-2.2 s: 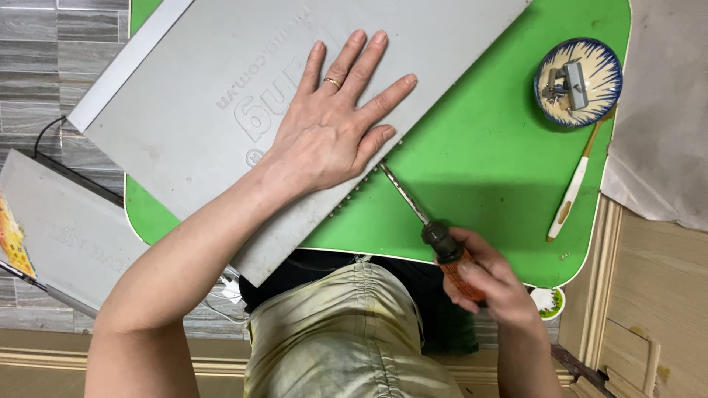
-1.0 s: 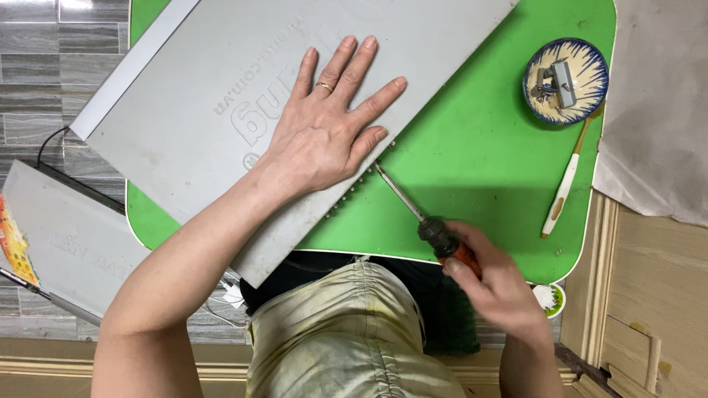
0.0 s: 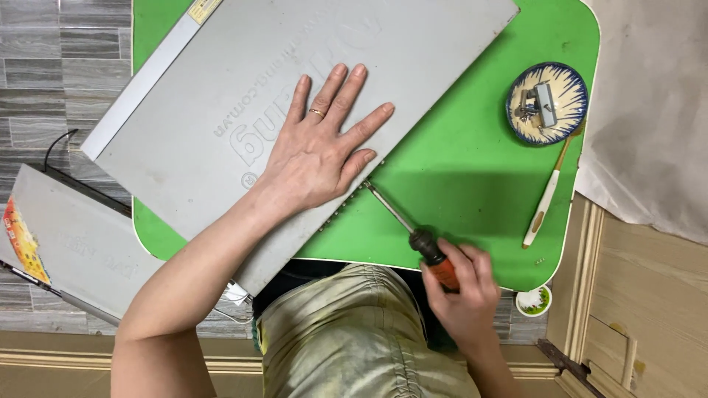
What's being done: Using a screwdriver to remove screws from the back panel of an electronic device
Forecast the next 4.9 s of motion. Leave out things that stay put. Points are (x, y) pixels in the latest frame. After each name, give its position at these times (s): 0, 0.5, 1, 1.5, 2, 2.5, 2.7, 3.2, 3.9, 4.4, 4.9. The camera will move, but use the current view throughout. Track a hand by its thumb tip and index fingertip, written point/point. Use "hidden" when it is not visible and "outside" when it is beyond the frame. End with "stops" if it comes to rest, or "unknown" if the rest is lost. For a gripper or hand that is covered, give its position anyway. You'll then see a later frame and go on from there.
left hand: (374, 152)/(393, 105) (374, 154)/(392, 106) (375, 153)/(391, 104) (377, 153)/(392, 106) (372, 158)/(388, 110) (393, 291)/(400, 264) (398, 267)/(401, 256) (408, 247)/(420, 238) (333, 222)/(321, 180) stops
right hand: (426, 263)/(444, 244) (419, 279)/(431, 253) (418, 272)/(433, 242) (426, 279)/(426, 257) (417, 273)/(436, 251) (433, 281)/(441, 250) (444, 281)/(443, 254) (443, 284)/(435, 261) (435, 281)/(427, 263) (431, 281)/(435, 259) (425, 269)/(443, 249)

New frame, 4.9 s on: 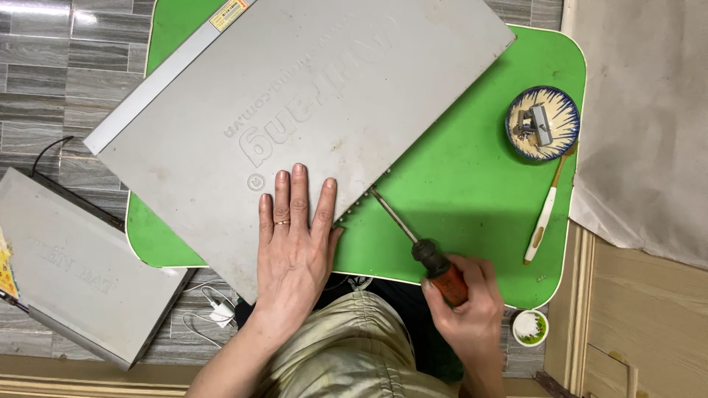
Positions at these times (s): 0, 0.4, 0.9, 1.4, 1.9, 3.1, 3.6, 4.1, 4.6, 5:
screwdriver with orange and black handle: (427, 253) (431, 249) (432, 247) (431, 247) (459, 255) (541, 278) (556, 281) (496, 273) (461, 236) (448, 243)
left hand: (339, 228)/(331, 182) (339, 226)/(330, 181) (338, 226)/(329, 181) (336, 224)/(329, 180) (329, 223)/(328, 178) (538, 197)/(540, 193) (541, 138)/(542, 151) (527, 121)/(534, 115) (361, 186)/(339, 110) (359, 223)/(355, 132)
right hand: (431, 281)/(449, 259) (430, 270)/(455, 244) (431, 265)/(452, 246) (431, 267)/(452, 248) (454, 269)/(477, 259) (527, 304)/(554, 280) (563, 315)/(552, 292) (502, 298)/(507, 275) (456, 265)/(458, 251) (451, 265)/(462, 241)

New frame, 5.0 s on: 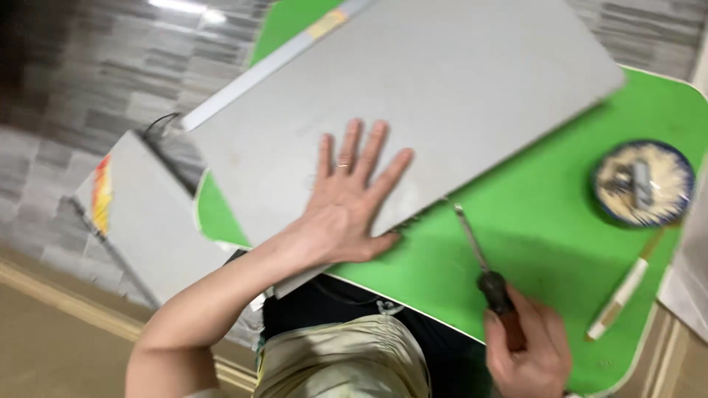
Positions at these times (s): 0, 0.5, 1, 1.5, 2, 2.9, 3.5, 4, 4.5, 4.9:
screwdriver with orange and black handle: (492, 286) (479, 283) (469, 282) (469, 282) (470, 282) (469, 283) (467, 284) (476, 280) (471, 284) (471, 285)
left hand: (397, 243)/(410, 149) (391, 237)/(403, 148) (390, 238)/(403, 148) (391, 238)/(403, 147) (391, 237)/(402, 147) (404, 242)/(406, 147) (442, 251)/(435, 247) (414, 170)/(418, 125) (407, 168)/(411, 121) (405, 169)/(412, 123)
right hand: (491, 312)/(509, 289) (481, 309)/(494, 283) (474, 308)/(486, 282) (477, 308)/(485, 281) (475, 308)/(484, 282) (485, 302)/(478, 286) (487, 312)/(487, 283) (504, 323)/(500, 298) (483, 321)/(503, 297) (476, 323)/(502, 299)

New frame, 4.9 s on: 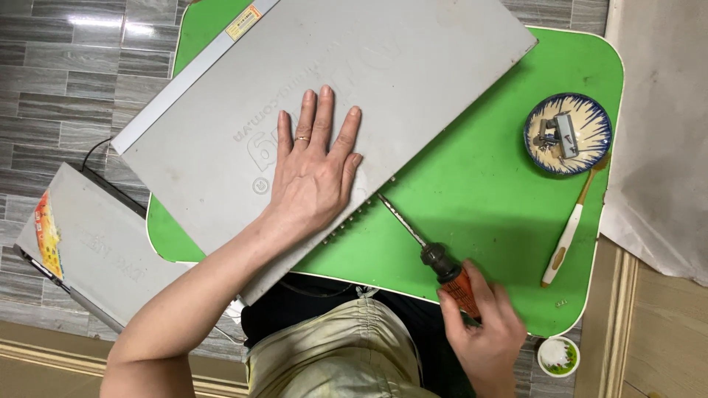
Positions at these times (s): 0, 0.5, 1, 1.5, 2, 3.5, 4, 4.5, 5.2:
left hand: (357, 156)/(357, 109) (357, 156)/(357, 109) (358, 156)/(358, 110) (358, 156)/(357, 109) (357, 156)/(357, 110) (356, 156)/(357, 111) (360, 162)/(367, 113) (400, 146)/(405, 84) (403, 149)/(407, 87)
right hand: (447, 293)/(467, 266) (437, 293)/(450, 268) (429, 292)/(444, 261) (445, 294)/(443, 266) (440, 295)/(440, 271) (431, 288)/(443, 254) (448, 291)/(436, 284) (455, 294)/(470, 265) (446, 288)/(458, 261)

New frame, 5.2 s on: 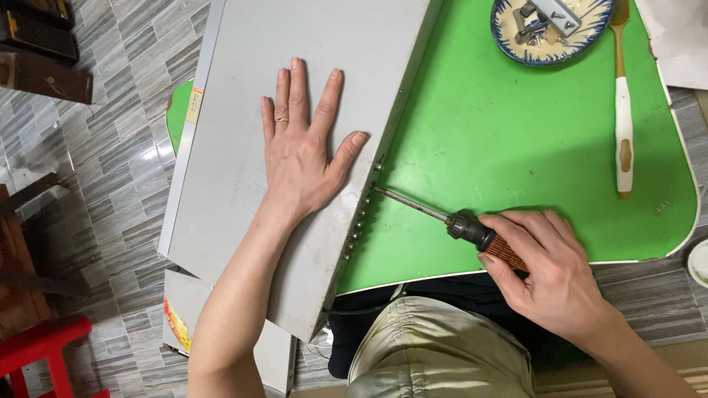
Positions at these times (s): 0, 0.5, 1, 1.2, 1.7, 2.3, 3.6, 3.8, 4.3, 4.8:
screwdriver with orange and black handle: (465, 227) (465, 226) (463, 226) (462, 226) (469, 218) (461, 235) (461, 239) (461, 234) (462, 237) (462, 241)
right hand: (487, 252)/(485, 217) (487, 251)/(486, 218) (486, 253)/(482, 218) (486, 253)/(484, 219) (496, 232)/(504, 226) (471, 265)/(485, 244) (468, 273)/(474, 231) (471, 266)/(469, 230) (478, 261)/(460, 231) (487, 271)/(460, 241)

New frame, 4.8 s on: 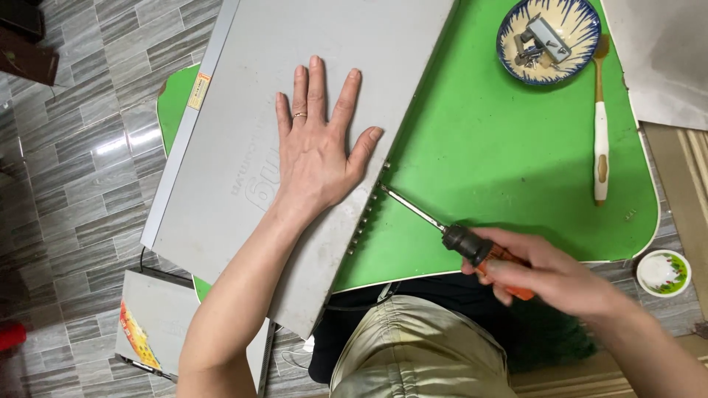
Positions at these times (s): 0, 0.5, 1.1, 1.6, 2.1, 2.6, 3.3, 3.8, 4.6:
right hand: (485, 266)/(456, 241) (470, 273)/(461, 213) (475, 267)/(474, 215) (467, 262)/(473, 224) (483, 258)/(477, 227) (484, 262)/(480, 229) (483, 255)/(475, 225) (482, 254)/(474, 223) (484, 244)/(476, 235)

